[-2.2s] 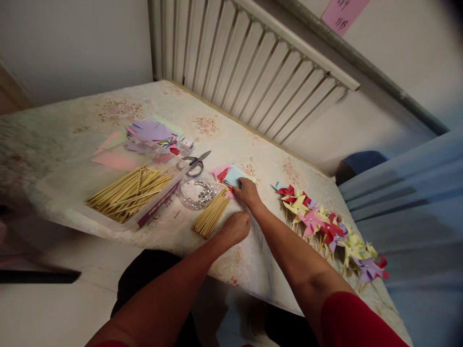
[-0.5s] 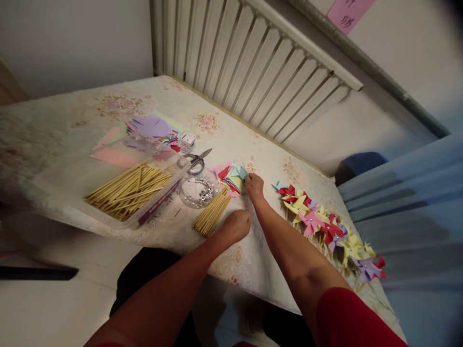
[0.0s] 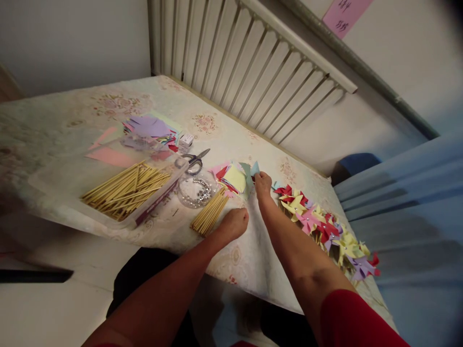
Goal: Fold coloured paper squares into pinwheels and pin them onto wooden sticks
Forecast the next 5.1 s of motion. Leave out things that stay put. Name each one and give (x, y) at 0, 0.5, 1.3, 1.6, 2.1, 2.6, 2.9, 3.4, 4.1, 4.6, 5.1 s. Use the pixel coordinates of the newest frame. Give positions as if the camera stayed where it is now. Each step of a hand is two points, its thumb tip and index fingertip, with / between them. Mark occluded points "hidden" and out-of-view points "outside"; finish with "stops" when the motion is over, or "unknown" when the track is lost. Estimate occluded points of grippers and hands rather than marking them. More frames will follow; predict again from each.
light blue paper square: (250, 173) (264, 177) (254, 206) (253, 207) (253, 208) (254, 211) (255, 212) (255, 212) (254, 211) (254, 212) (261, 211)
left hand: (245, 217)/(247, 223) (246, 212)/(247, 213) (257, 207)/(257, 200) (257, 207)/(255, 200) (256, 206)/(254, 199) (259, 212)/(256, 205) stops
right hand: (257, 175)/(251, 177) (272, 179)/(268, 182) (264, 207)/(261, 206) (259, 208)/(258, 207) (256, 208)/(255, 207) (255, 210)/(255, 207) (256, 211)/(256, 210) (256, 211)/(255, 210) (257, 211)/(255, 212) (256, 213)/(254, 212) (266, 211)/(266, 210)

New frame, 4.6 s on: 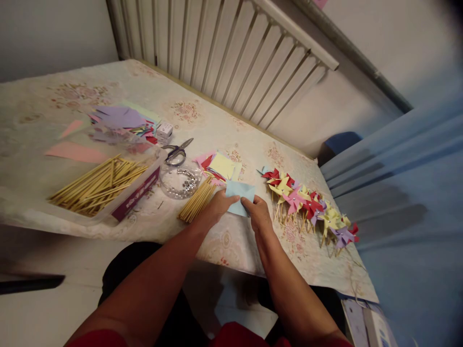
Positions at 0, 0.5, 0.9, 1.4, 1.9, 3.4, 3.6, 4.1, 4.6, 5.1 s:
light blue paper square: (240, 198) (247, 196) (247, 198) (256, 194) (254, 194) (260, 193) (259, 195) (254, 198) (250, 200) (249, 201)
right hand: (242, 198)/(241, 197) (251, 195)/(252, 194) (247, 197)/(249, 194) (255, 193)/(258, 190) (253, 193)/(256, 191) (261, 192)/(264, 189) (260, 194)/(262, 190) (252, 199)/(254, 196) (249, 200)/(249, 197) (247, 200)/(248, 198)

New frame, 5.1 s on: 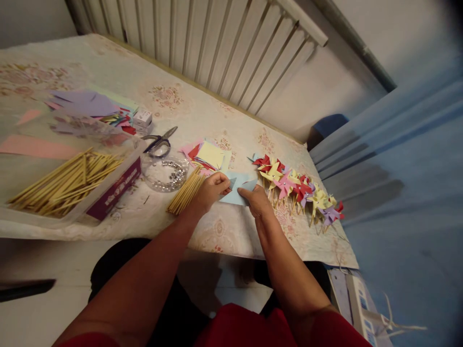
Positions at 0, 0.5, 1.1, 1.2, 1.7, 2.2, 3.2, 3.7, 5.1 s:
left hand: (233, 182)/(227, 185) (235, 188)/(230, 190) (230, 187)/(228, 190) (229, 187)/(227, 189) (228, 187)/(227, 190) (232, 181)/(227, 175) (232, 188)/(234, 183) unknown
right hand: (237, 188)/(238, 186) (237, 190)/(236, 188) (235, 193)/(236, 189) (234, 193)/(235, 189) (234, 190)/(235, 188) (236, 187)/(237, 186) (246, 194)/(247, 191) (247, 202)/(246, 201) (235, 198)/(233, 195)

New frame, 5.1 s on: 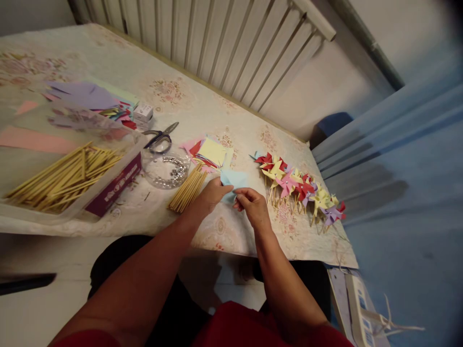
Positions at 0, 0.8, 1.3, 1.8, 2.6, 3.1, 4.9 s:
right hand: (237, 196)/(235, 193) (236, 192)/(237, 197) (236, 191)/(237, 195) (237, 193)/(238, 196) (235, 192)/(237, 195) (241, 187)/(243, 191) (240, 188)/(241, 188)

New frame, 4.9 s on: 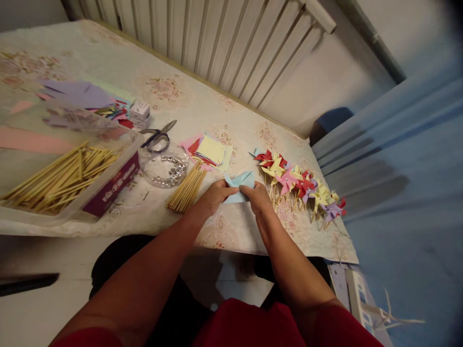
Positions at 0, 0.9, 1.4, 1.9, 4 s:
right hand: (239, 186)/(240, 186) (241, 183)/(241, 187) (248, 201)/(243, 200) stops

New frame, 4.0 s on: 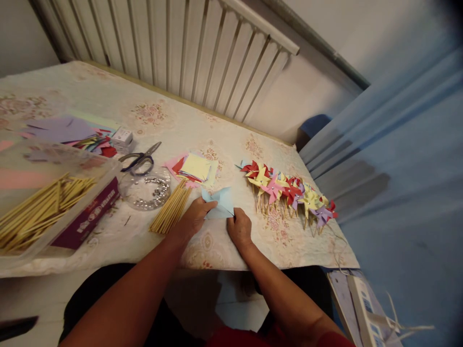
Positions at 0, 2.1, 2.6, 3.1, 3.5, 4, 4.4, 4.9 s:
right hand: (233, 215)/(228, 214) (231, 209)/(228, 207) (227, 212)/(224, 206) (223, 213)/(218, 210) (222, 209)/(222, 212) stops

